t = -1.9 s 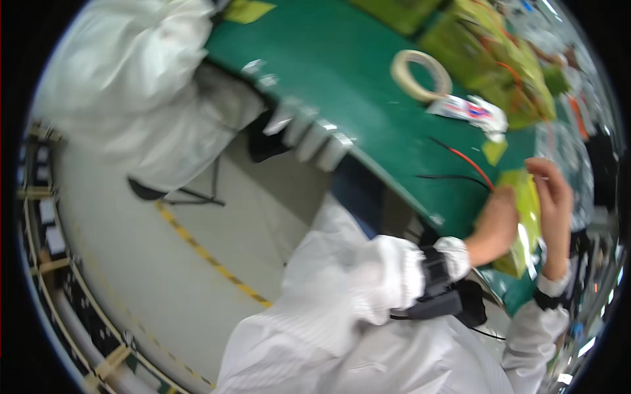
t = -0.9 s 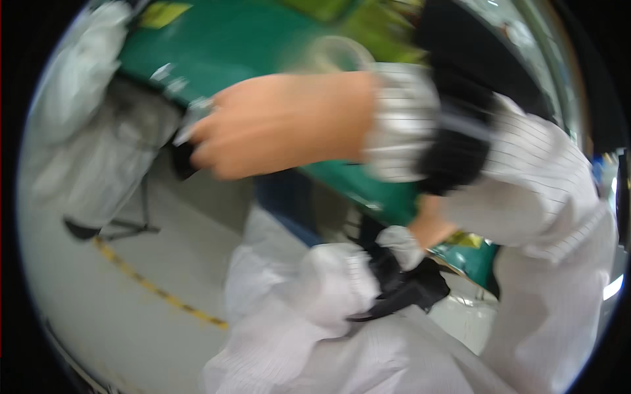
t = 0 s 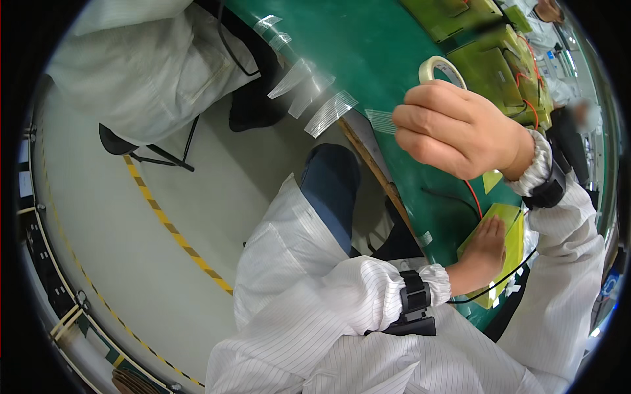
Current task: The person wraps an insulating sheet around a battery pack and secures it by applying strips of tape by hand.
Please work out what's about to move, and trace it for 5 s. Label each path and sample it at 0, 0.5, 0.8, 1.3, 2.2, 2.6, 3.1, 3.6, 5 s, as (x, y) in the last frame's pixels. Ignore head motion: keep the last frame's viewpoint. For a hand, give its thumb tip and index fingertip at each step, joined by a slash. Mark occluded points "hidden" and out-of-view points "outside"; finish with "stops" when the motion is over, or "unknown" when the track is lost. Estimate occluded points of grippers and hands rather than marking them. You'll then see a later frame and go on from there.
yellow-green wrapped battery pack with red and black wires: (495, 254) (483, 250) (498, 250) (500, 244) (506, 250) stops
strip of clear filament tape: (383, 121) (521, 212) (522, 222) (508, 242) (489, 241) (493, 242) (521, 246) (491, 244) (482, 239)
left hand: (501, 249)/(498, 222) (481, 252)/(478, 225) (488, 251)/(488, 224) (491, 253)/(489, 229) (492, 255)/(492, 230) (491, 255)/(489, 233) (490, 257)/(490, 235) (491, 256)/(492, 235) (490, 256)/(479, 241)
right hand: (413, 144)/(410, 132) (541, 211)/(544, 207) (533, 231)/(539, 220) (523, 230)/(526, 224) (502, 232)/(503, 227) (514, 237)/(520, 233) (536, 243)/(533, 244) (508, 234)/(508, 230) (491, 232)/(491, 226)

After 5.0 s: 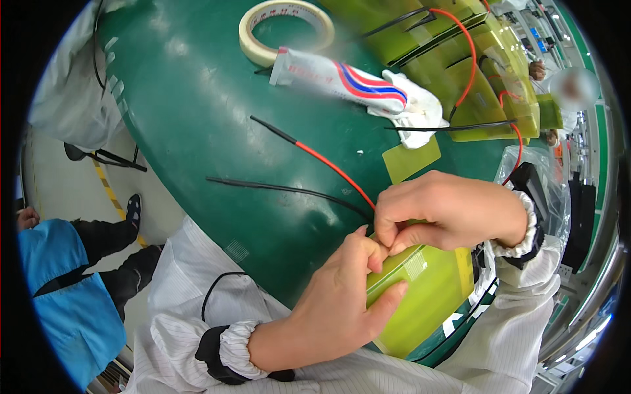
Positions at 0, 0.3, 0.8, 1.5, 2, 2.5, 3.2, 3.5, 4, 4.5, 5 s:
yellow-green wrapped battery pack with red and black wires: (414, 284) (418, 285) (425, 285) (386, 262) (397, 255) (425, 304) (427, 291) (427, 291) (407, 227) (409, 241) (391, 181)
strip of clear filament tape: (404, 256) (401, 256) (394, 247) (361, 207) (380, 251) (396, 291) hidden hidden hidden hidden hidden
left hand: (399, 288)/(374, 262) (397, 284)/(371, 251) (387, 276)/(373, 227) (357, 231)/(355, 195) (405, 195)/(384, 201) (387, 332)/(425, 228) (331, 325)/(339, 318) (317, 290)/(325, 248) (376, 166)/(382, 141) (366, 329)/(380, 275) (346, 290)/(356, 211)
right hand: (403, 248)/(397, 240) (451, 234)/(426, 205) (480, 303)/(481, 289) (376, 347)/(412, 317) (405, 306)/(416, 276) (431, 327)/(439, 296) (331, 348)/(372, 312) (403, 340)/(443, 323) (334, 326)/(392, 310) (368, 308)/(413, 286) (307, 302)/(370, 287)

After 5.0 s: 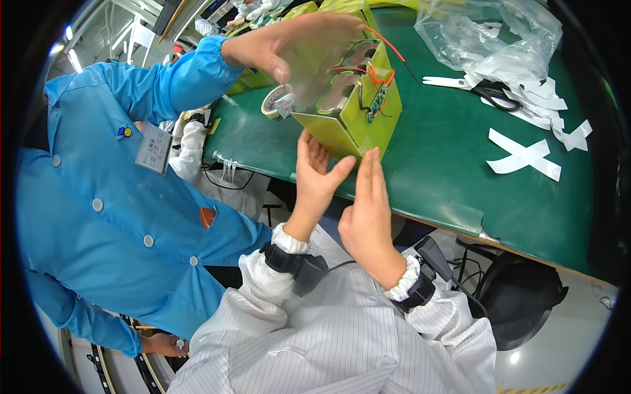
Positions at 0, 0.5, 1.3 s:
left hand: (353, 160)/(318, 118) (334, 190)/(319, 172) (397, 220)/(393, 177)
right hand: (355, 198)/(370, 150) (317, 180)/(324, 149) (401, 161)/(413, 177)

